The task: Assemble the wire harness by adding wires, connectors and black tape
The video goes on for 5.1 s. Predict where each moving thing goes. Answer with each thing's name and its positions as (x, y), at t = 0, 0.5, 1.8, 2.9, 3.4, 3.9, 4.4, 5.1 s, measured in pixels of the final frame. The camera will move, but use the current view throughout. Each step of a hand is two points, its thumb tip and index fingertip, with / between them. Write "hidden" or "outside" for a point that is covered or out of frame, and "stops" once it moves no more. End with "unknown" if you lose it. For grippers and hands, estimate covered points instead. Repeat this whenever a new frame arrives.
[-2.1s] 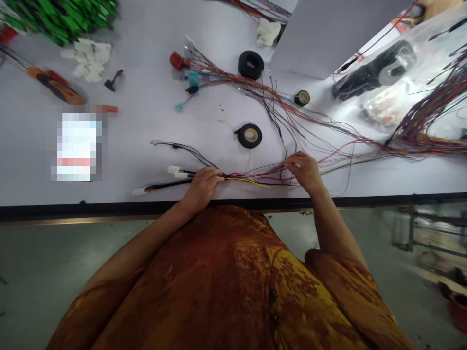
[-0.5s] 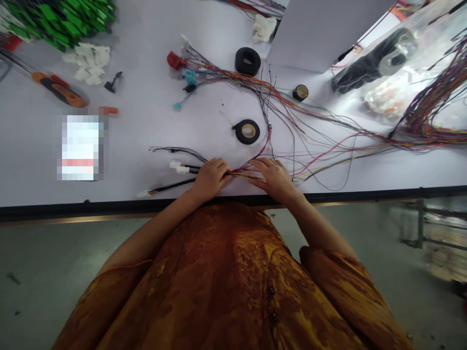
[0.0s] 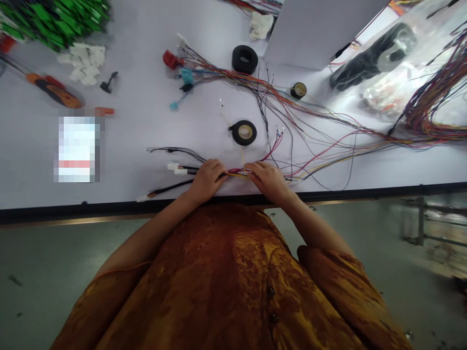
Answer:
multicolored wire harness with black-taped branches and white connectors: (236, 173) (237, 173) (238, 166) stops
left hand: (228, 176)/(227, 175) (228, 175)/(226, 179) (230, 174)/(229, 165) (228, 161)/(225, 165) (228, 159)/(225, 162) (231, 163)/(226, 162) (232, 164)/(229, 166) (228, 159)/(227, 159)
right hand: (248, 173)/(243, 169) (251, 167)/(247, 167) (255, 177)/(255, 170) (258, 163)/(256, 166) (251, 171)/(248, 167) (252, 169)/(248, 165) (254, 161)/(255, 158) (254, 165)/(256, 167)

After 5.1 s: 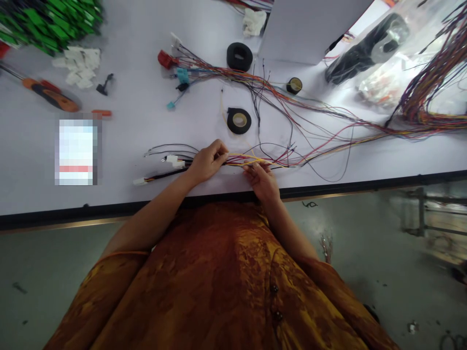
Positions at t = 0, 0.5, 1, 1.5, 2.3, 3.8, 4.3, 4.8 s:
left hand: (227, 156)/(226, 156) (229, 167)/(234, 163) (229, 164)/(229, 164) (228, 165)/(228, 164) (223, 165)/(224, 164) (226, 163)/(225, 165) (227, 165)/(226, 170) (226, 165)/(224, 170)
right hand: (253, 160)/(255, 162) (252, 159)/(253, 160) (254, 163)/(252, 168) (257, 164)/(256, 166) (255, 164)/(256, 162) (251, 167)/(248, 166) (250, 158)/(250, 158) (242, 150)/(244, 154)

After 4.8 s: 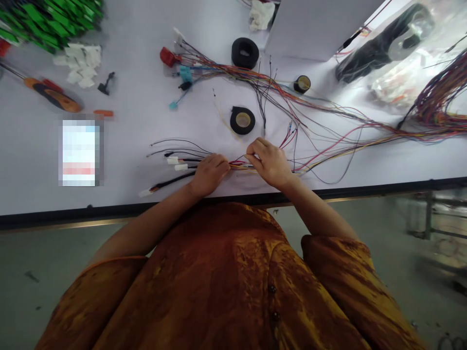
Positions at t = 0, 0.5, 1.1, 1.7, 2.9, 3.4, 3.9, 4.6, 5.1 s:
left hand: (229, 168)/(227, 172) (230, 167)/(230, 170) (242, 167)/(241, 165) (232, 163)/(239, 161) (229, 165)/(227, 177) (232, 176)/(230, 181) (223, 152)/(227, 160) (209, 144)/(210, 154) (217, 153)/(210, 148)
right hand: (247, 154)/(248, 158) (252, 162)/(247, 161) (255, 161)/(250, 162) (276, 160)/(281, 132) (258, 109)/(261, 125) (243, 111)/(246, 119) (309, 145)/(309, 149) (227, 170)/(224, 170) (226, 171)/(225, 172)

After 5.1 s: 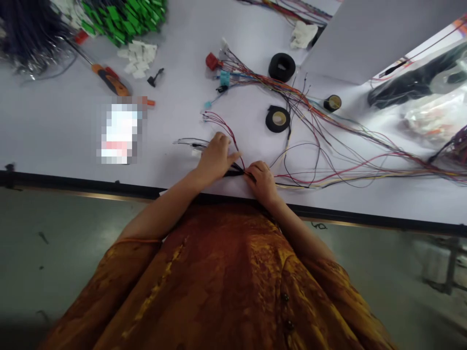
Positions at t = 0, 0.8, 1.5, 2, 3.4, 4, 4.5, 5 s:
multicolored wire harness with black-taped branches and white connectors: (258, 177) (246, 172) (250, 175) (252, 173) stops
left hand: (239, 154)/(234, 148) (213, 175)/(223, 174) (201, 159)/(201, 161) (194, 149)/(197, 147) (190, 146)/(186, 141) unknown
right hand: (244, 173)/(242, 173) (228, 163)/(227, 165) (231, 168)/(229, 168) (229, 166)/(229, 169) (325, 143)/(320, 126) unknown

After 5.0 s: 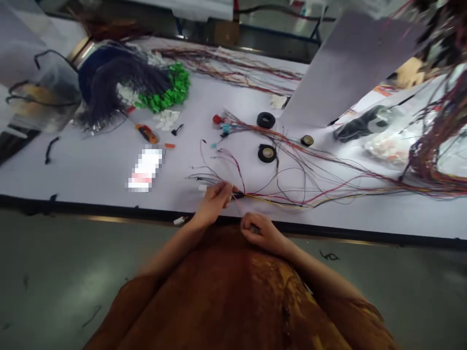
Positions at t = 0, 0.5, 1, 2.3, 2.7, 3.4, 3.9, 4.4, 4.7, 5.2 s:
pink wire with white and black connectors: (236, 205) (237, 196) (261, 192) (241, 191) (243, 192) (245, 192) (246, 190) (244, 189) (247, 190) (257, 186)
black tape roll with tan core: (267, 153) (267, 153) (267, 153) (267, 153) (267, 153) (267, 153) (267, 153) (248, 170) (235, 173) (228, 175)
left hand: (233, 182)/(235, 191) (177, 161)/(183, 174) (189, 176)/(194, 183) (203, 175)/(204, 174) (199, 176)/(201, 176) (212, 183)/(211, 181) (212, 180)/(213, 184) (218, 173)/(218, 176) (220, 171)/(220, 174) (232, 180)/(230, 181)
right hand: (244, 230)/(249, 233) (295, 218)/(294, 226) unknown

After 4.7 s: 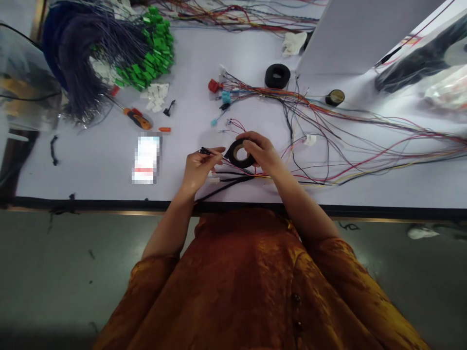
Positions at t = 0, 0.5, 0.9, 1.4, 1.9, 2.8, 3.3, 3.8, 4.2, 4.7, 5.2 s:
multicolored wire harness with black-taped branches and white connectors: (261, 177) (261, 177) (261, 177) (261, 177) (265, 174) (268, 172) (272, 176) (276, 181) (270, 179) (269, 172) (274, 173)
pink wire with white and black connectors: (257, 174) (269, 170) (262, 168) (264, 169) (264, 171) (273, 166) (266, 166) (259, 166) (254, 166) (266, 170) (251, 169)
black tape roll with tan core: (242, 154) (235, 158) (230, 153) (259, 161) (237, 164) (245, 161) (259, 167) (272, 172) (262, 181) (243, 162) (266, 162)
left hand: (222, 155)/(223, 158) (237, 165)/(235, 167) (232, 152)/(226, 156) (238, 164)/(234, 156) (248, 162)/(248, 167) (253, 174)/(250, 179) unknown
right hand: (245, 143)/(236, 140) (241, 149)/(240, 145) (244, 180)/(243, 163) (259, 156)/(258, 150) (252, 182)/(249, 172) (255, 163)/(256, 159) unknown

